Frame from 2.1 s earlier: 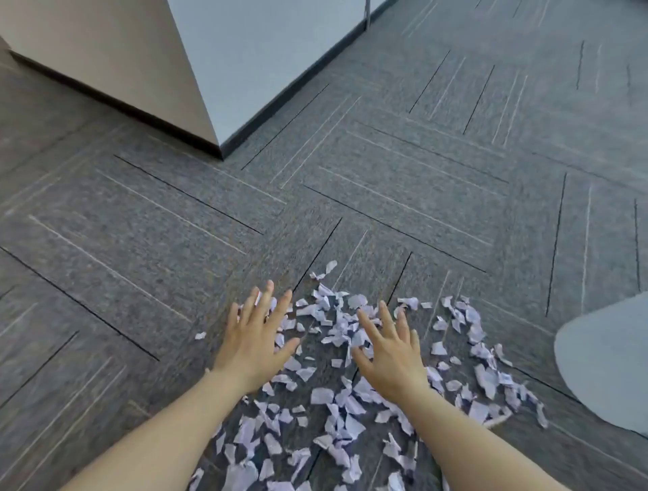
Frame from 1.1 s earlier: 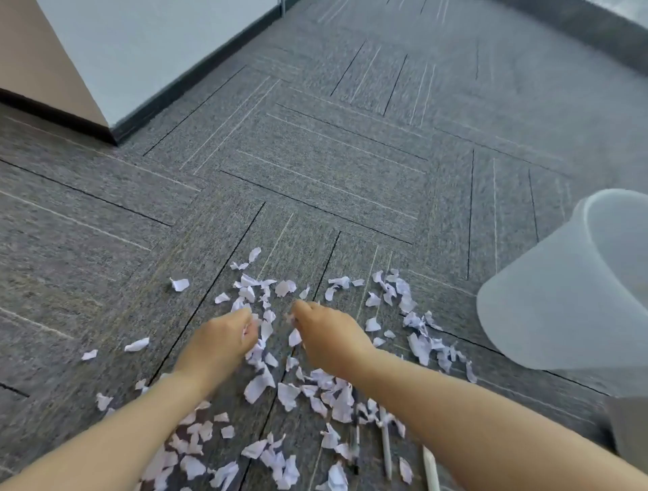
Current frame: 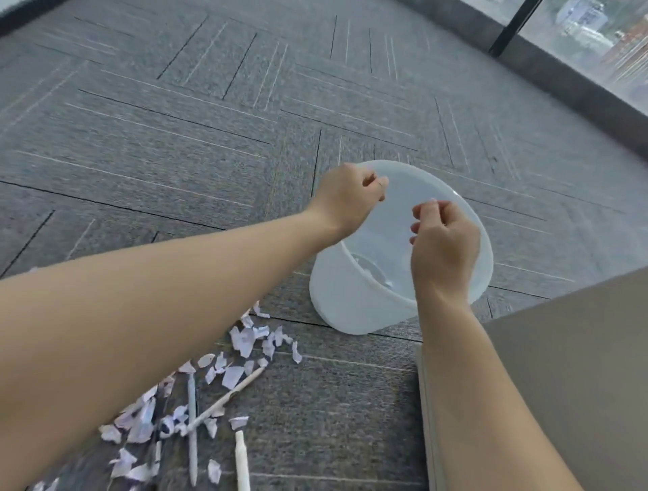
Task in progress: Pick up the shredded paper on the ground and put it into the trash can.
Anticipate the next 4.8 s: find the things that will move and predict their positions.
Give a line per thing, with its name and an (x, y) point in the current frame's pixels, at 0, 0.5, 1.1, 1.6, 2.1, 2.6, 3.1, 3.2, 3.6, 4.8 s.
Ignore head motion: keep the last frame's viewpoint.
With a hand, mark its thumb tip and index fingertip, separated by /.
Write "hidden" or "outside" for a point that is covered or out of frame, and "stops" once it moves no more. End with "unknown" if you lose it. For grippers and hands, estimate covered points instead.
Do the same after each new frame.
shredded white paper scraps: (208, 395) (208, 395) (80, 386) (103, 375) (105, 303) (377, 159) (191, 392) (191, 392) (191, 392) (12, 358)
left hand: (381, 176)/(377, 199) (127, 313)/(130, 287) (93, 386)/(98, 343) (98, 386)/(91, 375) (109, 307)/(88, 334) (386, 164)/(382, 186) (352, 176)/(346, 195) (277, 186)/(281, 205) (24, 327)/(21, 300) outside
right hand: (432, 200)/(410, 207) (203, 313)/(217, 287) (109, 388)/(124, 331) (137, 378)/(130, 367) (182, 300)/(174, 310) (420, 206)/(412, 226) (396, 210)/(377, 201) (311, 222)/(292, 220) (163, 310)/(171, 278) (37, 371)/(39, 327)

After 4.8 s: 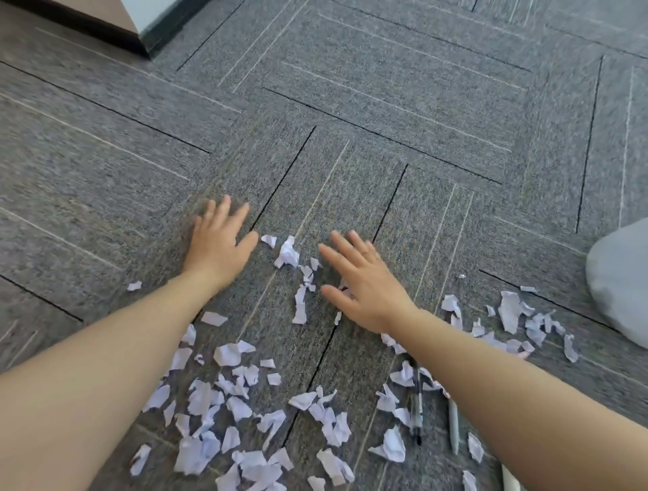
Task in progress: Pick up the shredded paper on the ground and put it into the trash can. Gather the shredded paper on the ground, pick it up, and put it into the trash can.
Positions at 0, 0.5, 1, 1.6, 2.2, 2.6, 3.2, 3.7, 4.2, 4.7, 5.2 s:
shredded white paper scraps: (289, 263) (273, 381) (277, 362) (306, 279) outside (417, 339) (417, 339) (409, 354) (420, 334) (411, 341) (411, 343)
left hand: (251, 230)/(243, 202) (242, 383)/(245, 338) (273, 415)/(251, 343) (285, 302)/(273, 316) outside outside (506, 258)/(503, 243) (413, 437)/(403, 344) (414, 365)/(400, 354) (448, 354)/(427, 308) (429, 341)/(426, 332)
right hand: (321, 283)/(319, 241) (300, 417)/(287, 341) (288, 381)/(279, 334) (356, 302)/(344, 296) outside outside (555, 271)/(537, 258) (467, 337)/(466, 295) (484, 330)/(478, 326) (435, 305)/(439, 290) (479, 314)/(488, 317)

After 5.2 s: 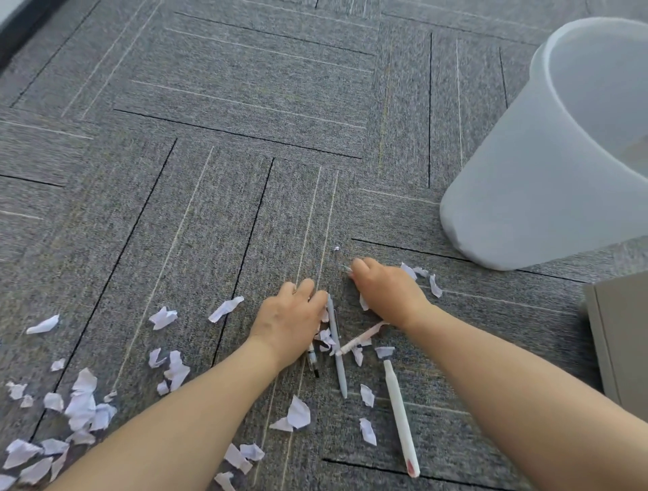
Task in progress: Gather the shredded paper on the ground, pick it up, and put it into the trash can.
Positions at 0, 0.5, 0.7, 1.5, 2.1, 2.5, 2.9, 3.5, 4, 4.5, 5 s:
shredded white paper scraps: (326, 322) (321, 244) (586, 93) (85, 411) (85, 411) (85, 411) (85, 411) (85, 411) (401, 282) (366, 292) (264, 334)
black pen: (313, 356) (313, 356) (313, 356) (313, 356) (297, 356) (279, 327) (294, 301) (414, 343) (451, 353) stops
light blue pen: (337, 346) (337, 346) (337, 346) (337, 346) (337, 346) (340, 351) (426, 353) (451, 318) (492, 337) stops
pink pen: (361, 338) (361, 338) (361, 338) (361, 338) (347, 340) (333, 299) (399, 291) (456, 311) (522, 325) stops
thick white pen with red mark: (401, 418) (401, 418) (401, 418) (401, 418) (401, 418) (401, 418) (401, 418) (454, 381) (490, 377) stops
left hand: (316, 314)/(310, 307) (330, 224)/(325, 246) (534, 33)/(508, 67) (440, 118)/(442, 129) (306, 327)/(285, 327) (288, 318)/(274, 307) (299, 297)/(286, 302) (412, 296)/(402, 305) (356, 290)/(373, 259) (342, 288)/(367, 267) (216, 330)/(217, 292)
right hand: (359, 278)/(364, 278) (419, 167)/(429, 195) outside (529, 104)/(509, 128) (356, 329)/(351, 321) (332, 307)/(344, 316) (388, 301)/(397, 309) (441, 326)/(460, 335) (417, 289)/(416, 257) (376, 295)/(380, 263) (318, 333)/(324, 285)

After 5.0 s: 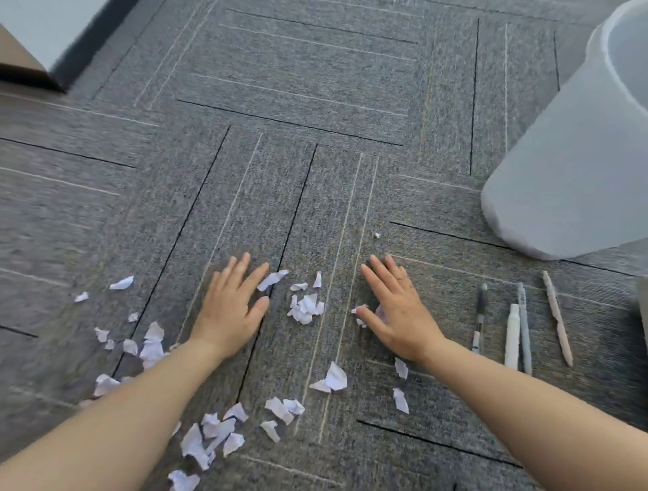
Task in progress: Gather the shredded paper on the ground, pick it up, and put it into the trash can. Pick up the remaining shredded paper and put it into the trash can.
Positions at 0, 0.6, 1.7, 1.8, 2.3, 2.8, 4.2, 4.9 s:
shredded white paper scraps: (305, 307) (347, 315) (476, 163) outside outside (251, 328) (187, 375) (219, 390)
left hand: (265, 296)/(265, 264) (339, 358)/(332, 285) (348, 220)/(361, 230) (425, 152)/(445, 159) outside (351, 181)/(344, 188) (124, 301)/(111, 271) (166, 421)/(128, 361)
right hand: (357, 306)/(364, 263) (358, 394)/(355, 325) (458, 149)/(457, 167) (616, 9)/(606, 32) outside (404, 200)/(393, 189) (210, 344)/(192, 306) (251, 449)/(228, 368)

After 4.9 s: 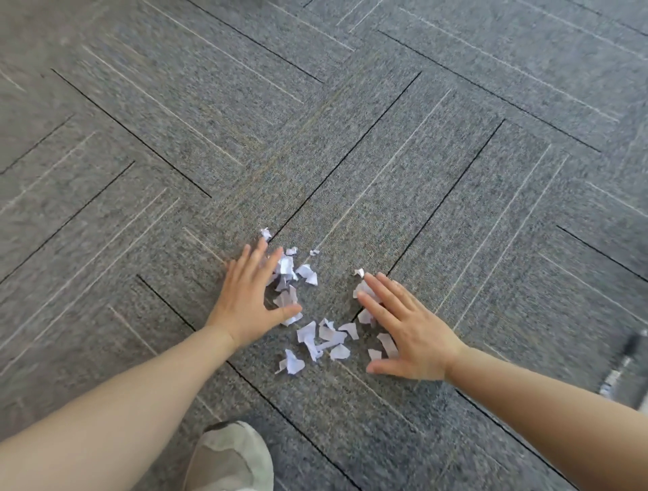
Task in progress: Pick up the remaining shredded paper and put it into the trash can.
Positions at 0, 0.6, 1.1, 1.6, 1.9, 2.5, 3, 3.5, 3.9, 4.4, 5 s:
shredded white paper scraps: (309, 309) (316, 297) (316, 246) outside outside (327, 322) (327, 322) (327, 322) (285, 242) (276, 273) (289, 280)
left hand: (303, 307)/(280, 246) (320, 291)/(314, 265) (328, 236)/(317, 247) outside outside outside (280, 194)/(282, 187) (267, 242)/(267, 221) (245, 241)/(245, 242) (272, 265)/(269, 265) (289, 268)/(282, 275)
right hand: (362, 364)/(360, 289) (329, 314)/(328, 286) (392, 239)/(392, 243) outside outside outside (380, 233)/(370, 217) (307, 250)/(307, 247) (281, 233)/(281, 226) (331, 237)/(323, 240) (384, 301)/(391, 295)

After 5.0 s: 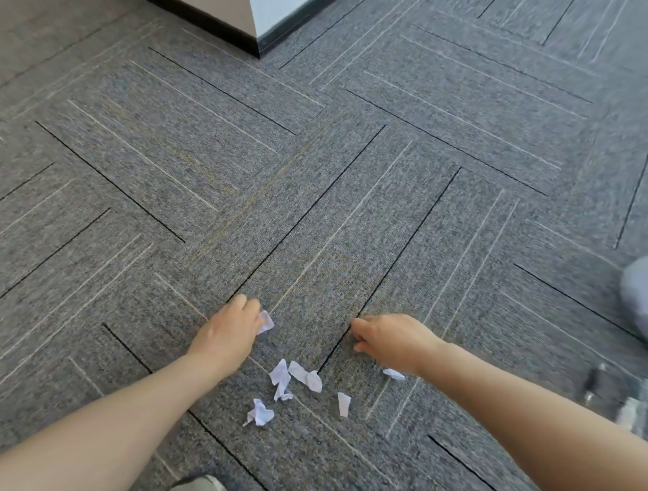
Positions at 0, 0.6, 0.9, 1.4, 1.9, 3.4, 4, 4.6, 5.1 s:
shredded white paper scraps: (263, 322) (256, 323) (280, 372) (294, 374) (287, 358) (314, 369) (285, 368) (304, 366) (302, 367)
left hand: (259, 312)/(252, 319) (258, 317)/(251, 326) (269, 332)/(271, 337) (289, 400)/(289, 369) (286, 355)/(280, 361) (323, 384)/(313, 374) (280, 376)/(272, 380) (283, 370)/(289, 364) (265, 378)/(251, 386)
right hand: (354, 343)/(361, 337) (374, 310)/(377, 314) (378, 310)/(377, 316) (369, 314)/(365, 305) (406, 343)/(398, 360) (404, 405)/(419, 405) (355, 388)/(335, 381) (345, 381)/(344, 389) (314, 349)/(310, 357)

